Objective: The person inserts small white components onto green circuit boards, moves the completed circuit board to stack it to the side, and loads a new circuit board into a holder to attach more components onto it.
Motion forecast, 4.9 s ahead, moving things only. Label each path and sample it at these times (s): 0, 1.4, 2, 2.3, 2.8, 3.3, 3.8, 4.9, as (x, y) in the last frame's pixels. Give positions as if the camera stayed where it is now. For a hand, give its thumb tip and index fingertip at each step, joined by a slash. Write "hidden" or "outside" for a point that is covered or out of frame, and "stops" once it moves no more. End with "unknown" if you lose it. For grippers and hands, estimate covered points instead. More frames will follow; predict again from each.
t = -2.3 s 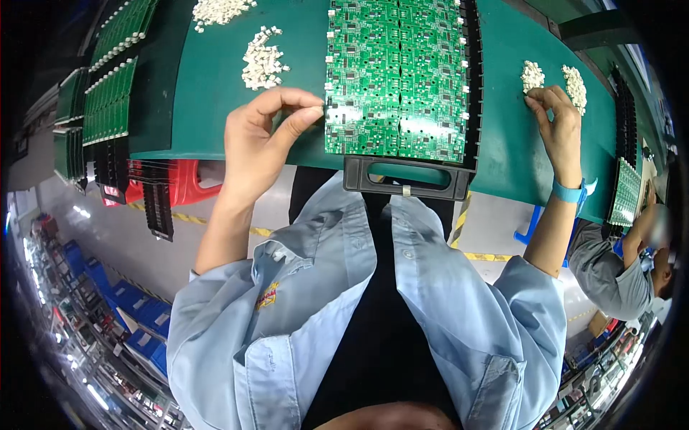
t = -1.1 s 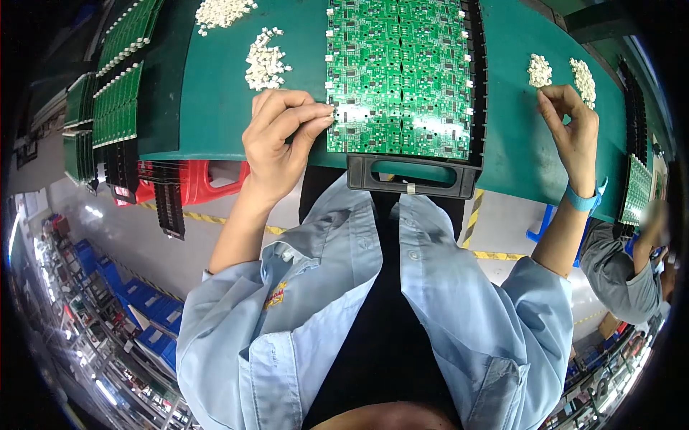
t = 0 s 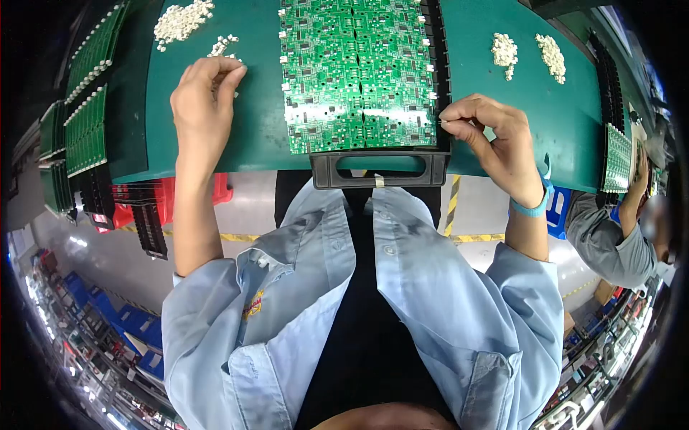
green circuit board with white connectors: (358, 64) (358, 64) (358, 64) (358, 64) (358, 64) (358, 64) (354, 17) (572, 97)
small white connector: (439, 119) (427, 109) (427, 109) (427, 109) (427, 109) hidden hidden hidden
left hand: (237, 75)/(239, 66) (282, 138)/(282, 128) (287, 141)/(283, 131) (285, 141)/(282, 131) (246, 75)/(247, 64) outside outside outside
right hand: (452, 126)/(445, 117) (486, 91)/(485, 84) (483, 91)/(482, 84) (482, 93)/(482, 86) (435, 187)/(426, 168) (385, 209)/(364, 179) (408, 204)/(389, 184) (569, 185)/(569, 185)

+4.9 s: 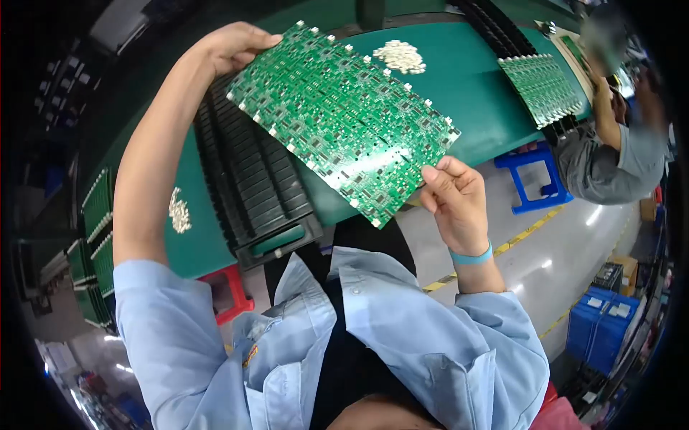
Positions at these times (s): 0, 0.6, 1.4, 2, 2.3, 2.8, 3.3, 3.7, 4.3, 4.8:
green circuit board with white connectors: (342, 118) (530, 87) (537, 79) (538, 79) (539, 79) (541, 80) (522, 81) stops
left hand: (283, 40)/(270, 50) (451, 52)/(453, 51) (518, 83)/(515, 81) (530, 82)/(525, 78) (537, 83)/(528, 74) (540, 85)/(521, 68) (498, 129)/(501, 111) (282, 235)/(297, 218) (116, 312)/(113, 308) (159, 327)/(160, 328)
right hand: (427, 174)/(428, 173) (583, 97)/(579, 97) (565, 65)/(566, 68) (562, 68)/(563, 72) (562, 66)/(563, 71) (562, 65)/(567, 72) (614, 71)/(608, 66) (400, 65)/(385, 45) (328, 92)/(325, 79) (336, 86)/(333, 72)

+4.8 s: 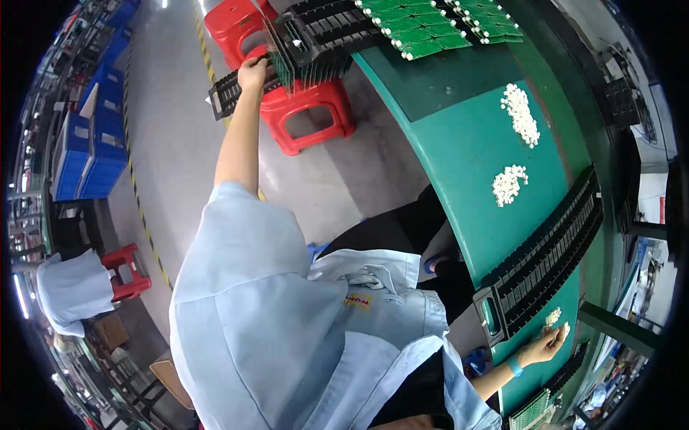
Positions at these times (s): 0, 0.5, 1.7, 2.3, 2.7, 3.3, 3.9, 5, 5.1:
green circuit board panel: hidden hidden (259, 20) (180, 85) (272, 19) (590, 201) (596, 193) (591, 197) (601, 206)
bunch of green circuit board panels: hidden hidden (263, 22) (187, 97) (248, 40) (588, 230) (603, 231) (600, 230) (599, 225)
left hand: (262, 62)/(258, 60) (285, 40)/(271, 39) (267, 39)/(263, 39) (173, 90)/(158, 84) (196, 49)/(182, 18) (593, 197)/(599, 181) (599, 201)/(592, 180) (597, 183)/(596, 167) (606, 190)/(605, 176)
right hand: (558, 331)/(565, 325) (560, 336)/(565, 330) (559, 333)/(563, 326) (551, 333)/(555, 326) (564, 386)/(577, 380) (577, 400)/(593, 392) (613, 276)/(616, 275) (603, 243)/(604, 241) (608, 250)/(609, 250)

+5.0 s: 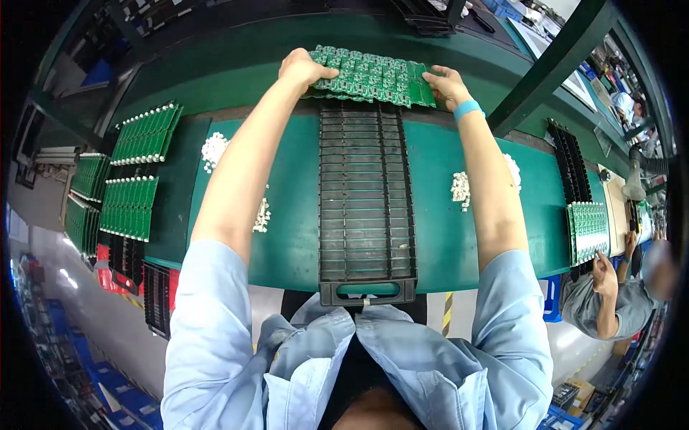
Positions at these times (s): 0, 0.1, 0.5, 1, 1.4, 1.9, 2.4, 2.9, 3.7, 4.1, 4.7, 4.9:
green circuit board panel: (364, 75) (365, 71) (388, 185) (380, 212) (370, 217) (368, 218) (365, 209) stops
bunch of green circuit board panels: (382, 86) (369, 95) stops
left hand: (329, 74)/(314, 69) (332, 67)/(322, 62) (347, 215)/(358, 203) (367, 279)/(374, 273) (366, 284)/(370, 279) (370, 282)/(372, 271) (366, 274)/(366, 260) (369, 278)/(370, 260) (250, 251)/(219, 198) (360, 248)/(361, 178) (368, 246)/(364, 178) (368, 245)/(362, 177)
right hand: (424, 74)/(430, 68) (435, 69)/(441, 65) (444, 137)/(426, 123) (415, 183)/(411, 151) (401, 188)/(400, 160) (503, 149)/(504, 139) (498, 162)/(499, 157) (496, 163)/(495, 158) (512, 152)/(514, 148) (495, 160)/(499, 150) (496, 157)/(495, 152) (491, 155)/(488, 150)

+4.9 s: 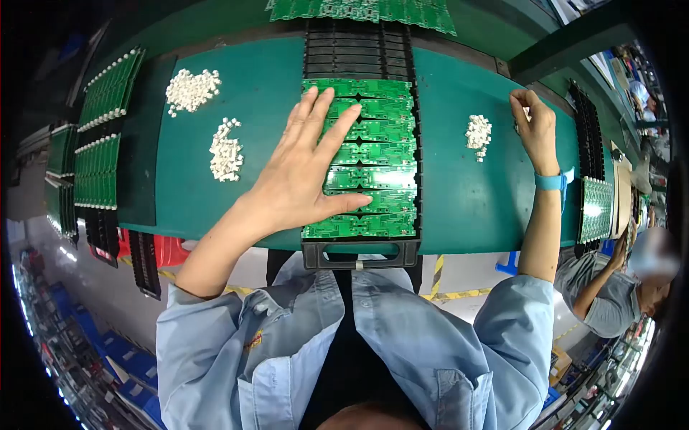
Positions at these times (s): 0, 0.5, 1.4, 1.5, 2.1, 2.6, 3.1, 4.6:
small white connector: hidden hidden hidden hidden (462, 39) (426, 57) (421, 67) (409, 81)
left hand: (362, 196)/(356, 110) (344, 239)/(335, 147) (339, 244)/(304, 148) (343, 243)/(307, 146) (339, 235)/(315, 141) (226, 131)/(227, 120) (233, 126)/(232, 120) (214, 98)/(214, 92)
right hand: (514, 101)/(511, 96) (452, 92)/(443, 81) (385, 75)/(378, 65) (386, 79)/(380, 69) (448, 52)/(439, 32) (424, 56)/(415, 48) (424, 68)/(415, 63) (421, 81)/(418, 78)

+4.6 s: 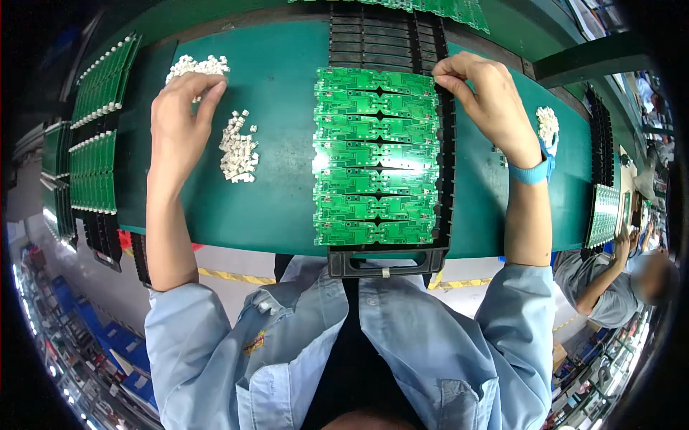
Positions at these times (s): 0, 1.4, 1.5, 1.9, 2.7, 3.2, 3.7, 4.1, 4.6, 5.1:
small white connector: hidden (266, 50) (279, 54) (307, 61) (316, 83) stops
small white connector: hidden hidden hidden hidden hidden (491, 99) (450, 99) (438, 95) stops
left hand: (216, 89)/(217, 82) (264, 54)/(271, 45) (274, 55)/(281, 45) (300, 64)/(310, 52) (306, 82)/(307, 79) (284, 72)/(286, 60) (220, 57)/(216, 56) (216, 55)/(215, 55) (249, 55)/(253, 50) unknown
right hand: (448, 77)/(444, 73) (542, 136)/(544, 129) (541, 136)/(543, 130) (543, 132)/(544, 127) (531, 117)/(530, 112) (495, 107)/(490, 102) (455, 102)/(447, 98) (448, 101)/(443, 100) stops

